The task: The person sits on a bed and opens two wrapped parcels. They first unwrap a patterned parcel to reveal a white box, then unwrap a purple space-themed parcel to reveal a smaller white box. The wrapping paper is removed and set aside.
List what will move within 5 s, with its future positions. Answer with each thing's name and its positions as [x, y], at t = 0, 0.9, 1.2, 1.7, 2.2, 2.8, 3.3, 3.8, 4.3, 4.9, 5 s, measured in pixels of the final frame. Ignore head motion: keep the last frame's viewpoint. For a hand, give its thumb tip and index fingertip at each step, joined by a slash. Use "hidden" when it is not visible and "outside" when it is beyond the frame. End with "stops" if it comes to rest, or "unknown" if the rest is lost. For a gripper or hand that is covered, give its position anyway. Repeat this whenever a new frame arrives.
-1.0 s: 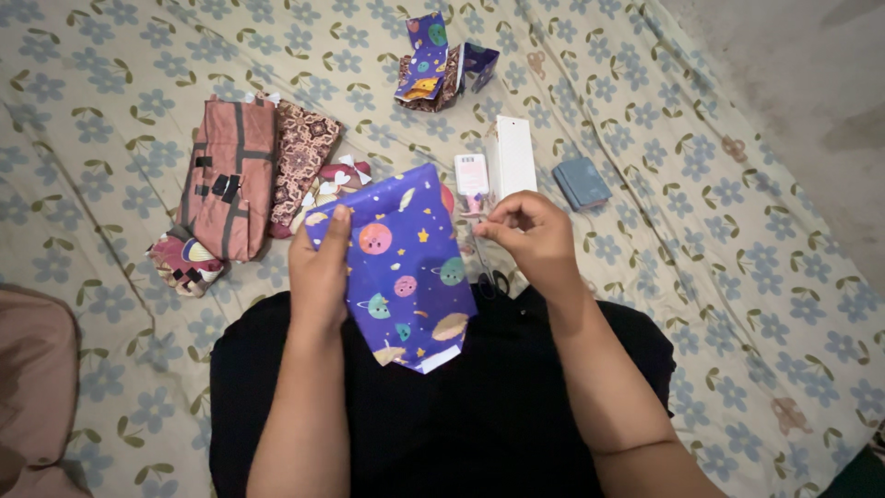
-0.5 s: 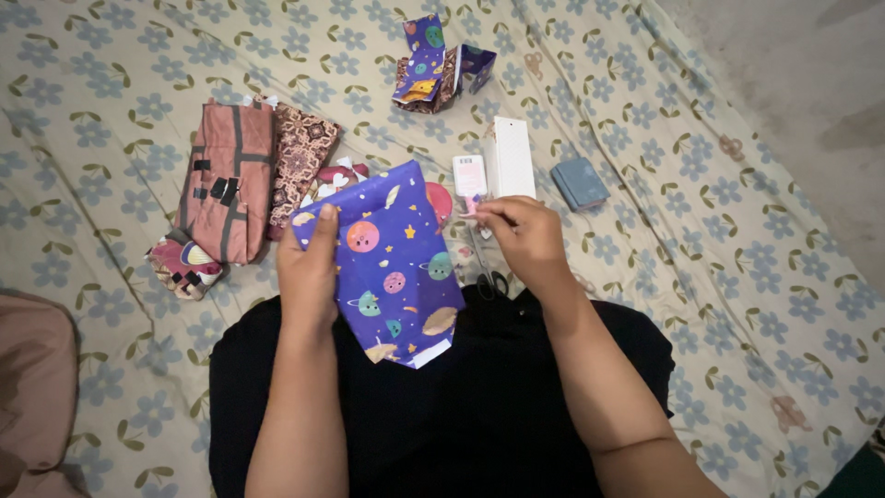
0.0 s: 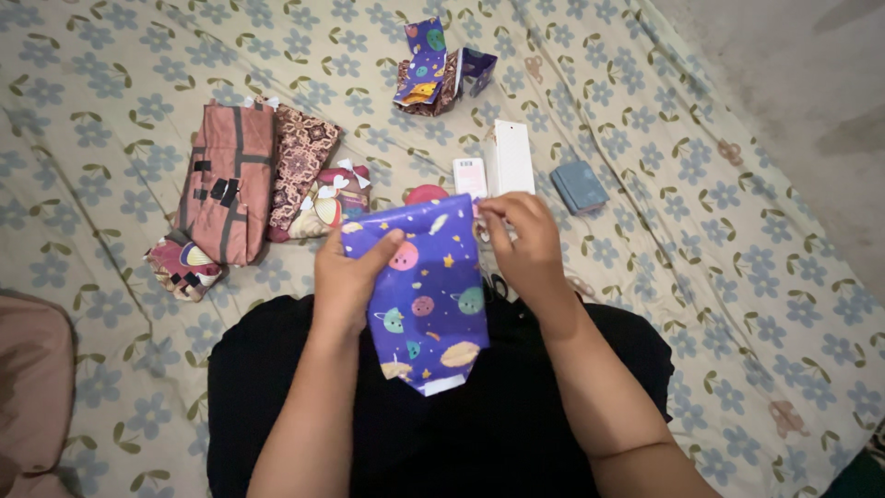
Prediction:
purple space-themed parcel: [419, 290] [433, 285] [433, 282] [432, 284] [434, 288] [433, 288] [433, 292] [431, 295] [431, 294] [413, 271] [415, 272]
left hand: [396, 233]/[385, 222] [415, 244]/[400, 238] [412, 240]/[398, 233] [422, 247]/[406, 243] [425, 247]/[410, 243] [422, 246]/[409, 239] [411, 240]/[399, 235] [406, 238]/[399, 232] [403, 237]/[394, 233] [354, 216]/[361, 211] [347, 212]/[368, 213]
right hand: [490, 216]/[484, 208] [448, 244]/[447, 236] [443, 244]/[449, 233] [454, 243]/[457, 234] [453, 246]/[461, 239] [452, 243]/[456, 237] [454, 251]/[452, 246] [454, 259]/[453, 254] [461, 266]/[456, 264] [483, 229]/[484, 221] [489, 225]/[483, 217]

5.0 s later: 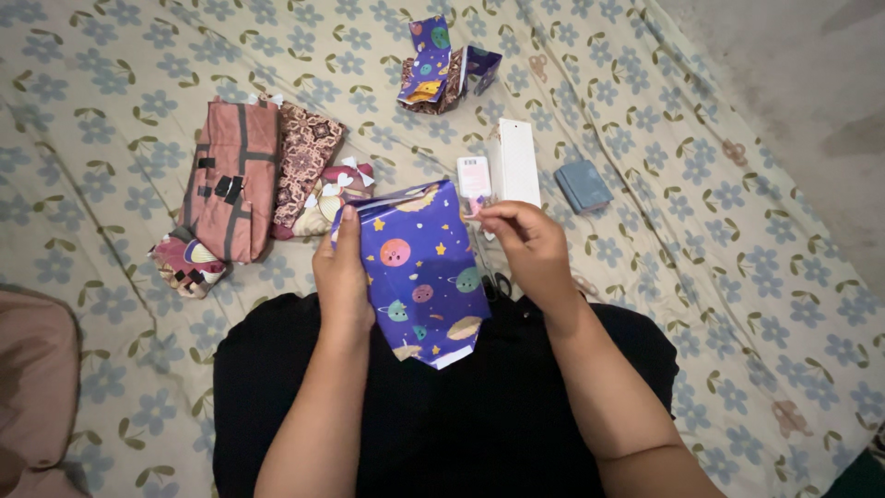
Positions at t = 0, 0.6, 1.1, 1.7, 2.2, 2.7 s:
purple space-themed parcel: [416, 271] [392, 251] [384, 249] [380, 244] [452, 295] [450, 302]
left hand: [348, 211]/[369, 212] [321, 208]/[343, 203] [310, 204]/[332, 199] [305, 205]/[328, 199] [403, 230]/[422, 240] [405, 222]/[430, 239]
right hand: [490, 224]/[485, 216] [475, 235]/[476, 228] [470, 246]/[477, 241] [481, 232]/[477, 229] [448, 239]/[450, 210] [463, 228]/[466, 225]

